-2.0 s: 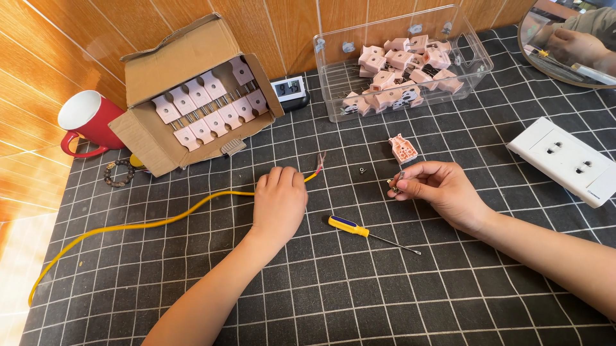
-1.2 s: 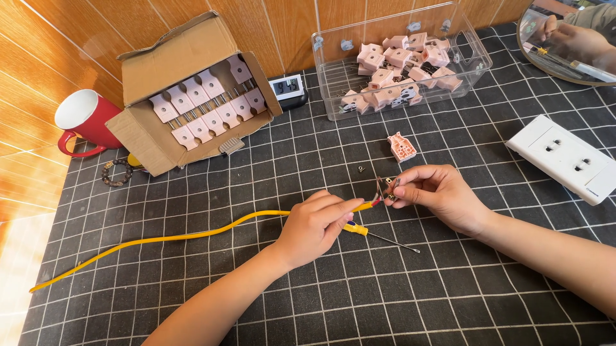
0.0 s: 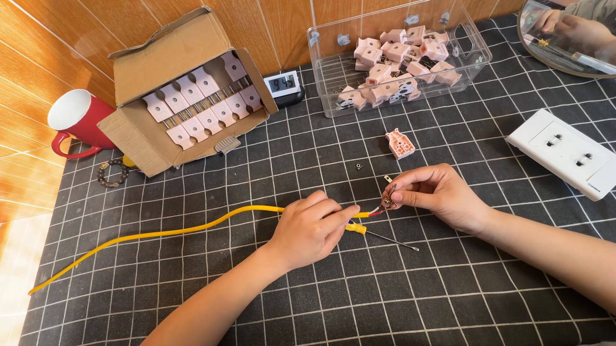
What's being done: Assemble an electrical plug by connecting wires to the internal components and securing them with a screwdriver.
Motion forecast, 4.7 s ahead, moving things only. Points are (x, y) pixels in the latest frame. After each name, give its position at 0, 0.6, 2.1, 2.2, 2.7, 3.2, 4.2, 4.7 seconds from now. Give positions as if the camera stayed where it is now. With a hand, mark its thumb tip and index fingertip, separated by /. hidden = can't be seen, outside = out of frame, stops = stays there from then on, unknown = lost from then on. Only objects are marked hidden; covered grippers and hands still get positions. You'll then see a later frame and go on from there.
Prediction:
yellow cable: (202, 228) (204, 229) (205, 240) stops
yellow and blue screwdriver: (365, 230) (365, 230) (341, 199) (339, 194) (337, 195) (336, 198) (338, 203) (339, 202)
metal plug prong: (388, 192) (388, 191) (395, 177) (395, 177) (394, 179) stops
left hand: (343, 219)/(356, 212) (344, 222)/(359, 214) (339, 203)/(342, 196) (328, 198)/(339, 201) (331, 191)/(330, 178) (332, 200)/(334, 194) (334, 206)/(337, 199) (330, 206)/(334, 194)
right hand: (393, 198)/(386, 190) (390, 195)/(383, 192) (399, 173)/(396, 169) (396, 175)/(394, 171) stops

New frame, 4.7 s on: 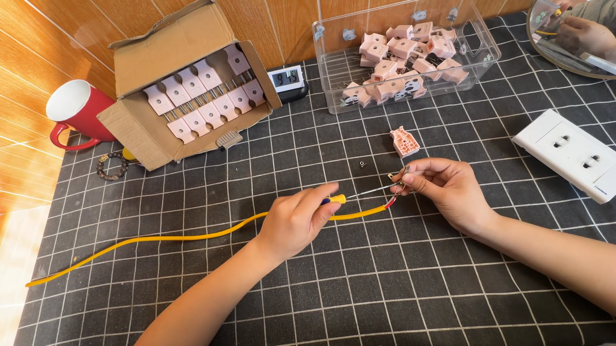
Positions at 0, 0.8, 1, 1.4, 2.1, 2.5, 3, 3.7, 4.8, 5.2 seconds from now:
yellow and blue screwdriver: (344, 199) (346, 195) (336, 194) (349, 228) (346, 224) (346, 224) (347, 229) (346, 228) (346, 191) (339, 196)
metal plug prong: (399, 180) (398, 178) (398, 177) (398, 180) (386, 170) stops
metal plug prong: hidden hidden hidden hidden hidden (397, 169) (396, 180) stops
left hand: (334, 203)/(339, 191) (334, 201)/(347, 196) (346, 203)/(338, 179) (352, 224)/(353, 216) (349, 220)/(351, 216) (349, 222)/(351, 217) (350, 224)/(352, 220) (349, 222)/(351, 219) (337, 201)/(337, 187) (330, 195)/(336, 191)

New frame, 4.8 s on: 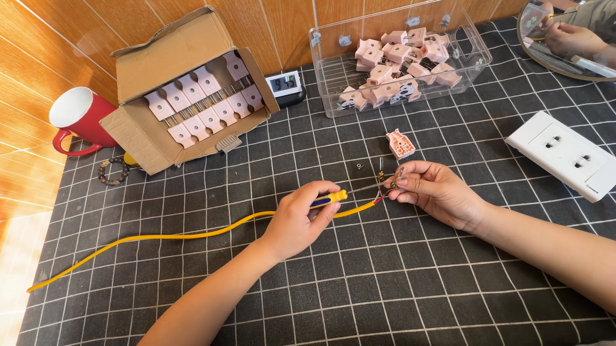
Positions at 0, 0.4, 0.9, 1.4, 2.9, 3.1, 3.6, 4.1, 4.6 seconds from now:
yellow and blue screwdriver: (345, 194) (338, 199) (336, 200) (339, 197) (318, 176) (312, 178) stops
metal plug prong: (381, 172) (381, 172) (381, 172) (381, 172) (381, 172) (381, 172) (377, 170) (373, 169) (361, 160)
metal plug prong: (397, 181) (397, 183) (397, 184) (396, 185) (396, 180) (394, 182) (393, 177) (380, 170) (368, 160)
pink plug shell with ribbed interior: (400, 144) (400, 144) (400, 144) (400, 144) (400, 144) (400, 144) (400, 144) (399, 141) (392, 204)
left hand: (336, 205)/(336, 190) (329, 199)/(335, 195) (324, 198)/(331, 204) (327, 202)/(339, 198) (313, 182)/(314, 173) (308, 185)/(308, 174) (348, 220)/(352, 215) (347, 219)/(351, 215) (346, 214)/(351, 209)
right hand: (400, 179)/(396, 178) (400, 181)/(396, 179) (400, 185)/(397, 182) (399, 186)/(397, 184) (396, 182)/(393, 180) (395, 186)/(392, 185) (404, 178)/(402, 169) (398, 155)/(414, 141) (405, 176)/(399, 174)

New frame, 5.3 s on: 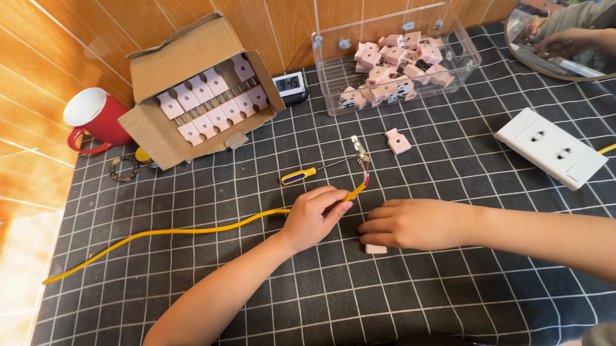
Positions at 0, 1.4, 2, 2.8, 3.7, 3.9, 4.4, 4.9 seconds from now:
yellow cable: (215, 230) (222, 225) (225, 229) (227, 235) (229, 227) (208, 229) (206, 228) (227, 230)
metal plug prong: (358, 150) (368, 156) (373, 154) (369, 157) (365, 170) stops
metal plug prong: (364, 152) (376, 155) (380, 154) (382, 155) (376, 169) stops
pink plug shell with ribbed interior: (375, 247) (374, 163) (378, 163) (376, 165) (370, 178) stops
pink plug cover with hole: (398, 141) (398, 141) (398, 141) (398, 141) (398, 141) (398, 141) (391, 135) (332, 175)
left hand: (348, 202)/(353, 198) (335, 195)/(354, 187) (336, 198)/(355, 189) (344, 203)/(361, 195) (362, 162)/(368, 157) (362, 155)/(367, 148) (383, 143)/(395, 130) (336, 184)/(331, 162)
right hand: (384, 241)/(368, 238) (372, 170)/(358, 163) (373, 158)/(363, 164) (374, 157)/(359, 157) (364, 174)/(358, 183) (362, 172)/(358, 183) (360, 176)/(353, 185) (365, 174)/(357, 185)

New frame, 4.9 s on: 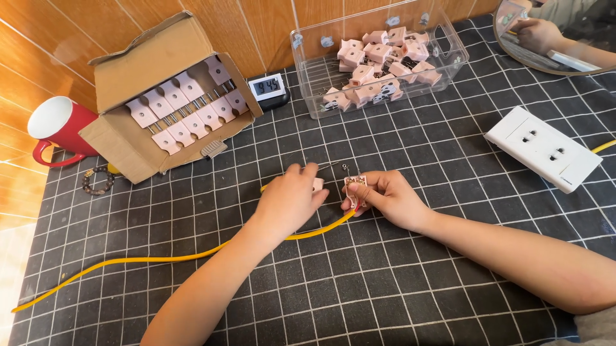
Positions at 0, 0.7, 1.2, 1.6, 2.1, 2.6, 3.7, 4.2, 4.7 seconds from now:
yellow cable: (195, 256) (197, 256) (198, 252) (196, 246) (195, 252) (189, 244) (194, 253) stops
pink plug shell with ribbed interior: (356, 188) (363, 184) (363, 184) (365, 177) (374, 185) (352, 235) (361, 191) (365, 183) (366, 183)
pink plug cover with hole: (317, 185) (350, 182) (357, 183) (360, 175) (369, 186) (352, 240) (361, 188) (361, 184) (360, 183)
left hand: (321, 195)/(314, 171) (343, 203)/(351, 173) (347, 199)/(356, 186) (349, 193)/(361, 182) (364, 203)/(373, 183) (340, 183)/(356, 160) (351, 197)/(354, 178) (358, 204)/(362, 178) (358, 205)/(362, 183)
right hand: (350, 185)/(343, 196) (355, 181)/(350, 194) (354, 188)/(346, 186) (358, 187)/(347, 177) (356, 181)/(354, 188) (342, 243)/(333, 229) (350, 208)/(348, 200) (346, 195)/(347, 196) (345, 193)/(347, 198)

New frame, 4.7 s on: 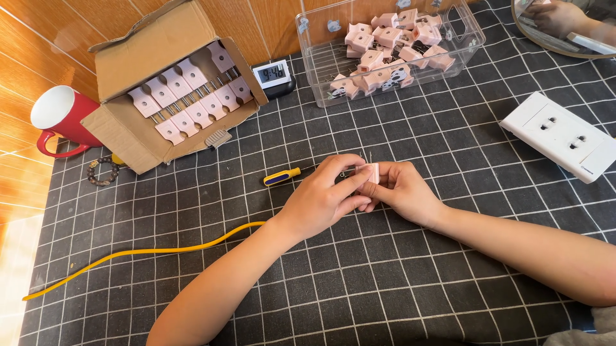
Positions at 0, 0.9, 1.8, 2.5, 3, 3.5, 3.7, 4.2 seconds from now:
pink plug shell with ribbed interior: (374, 174) (369, 171) (369, 169) (363, 176) (343, 159) (356, 174) (357, 175) (359, 169)
pink plug cover with hole: (369, 174) (368, 171) (367, 168) (365, 174) (347, 158) (358, 171) (359, 172) (361, 167)
left hand: (367, 197)/(371, 174) (343, 180)/(342, 178) (357, 176)/(359, 173) (361, 182)/(358, 148) (342, 163)/(331, 128) (355, 180)/(349, 141) (356, 179)/(350, 143) (355, 177)/(350, 133)
right hand: (352, 185)/(355, 190) (353, 181)/(352, 179) (356, 182)/(351, 162) (356, 192)/(354, 151) (358, 193)/(354, 184) (366, 179)/(368, 179) (362, 169)/(361, 178) (360, 186)/(363, 176)

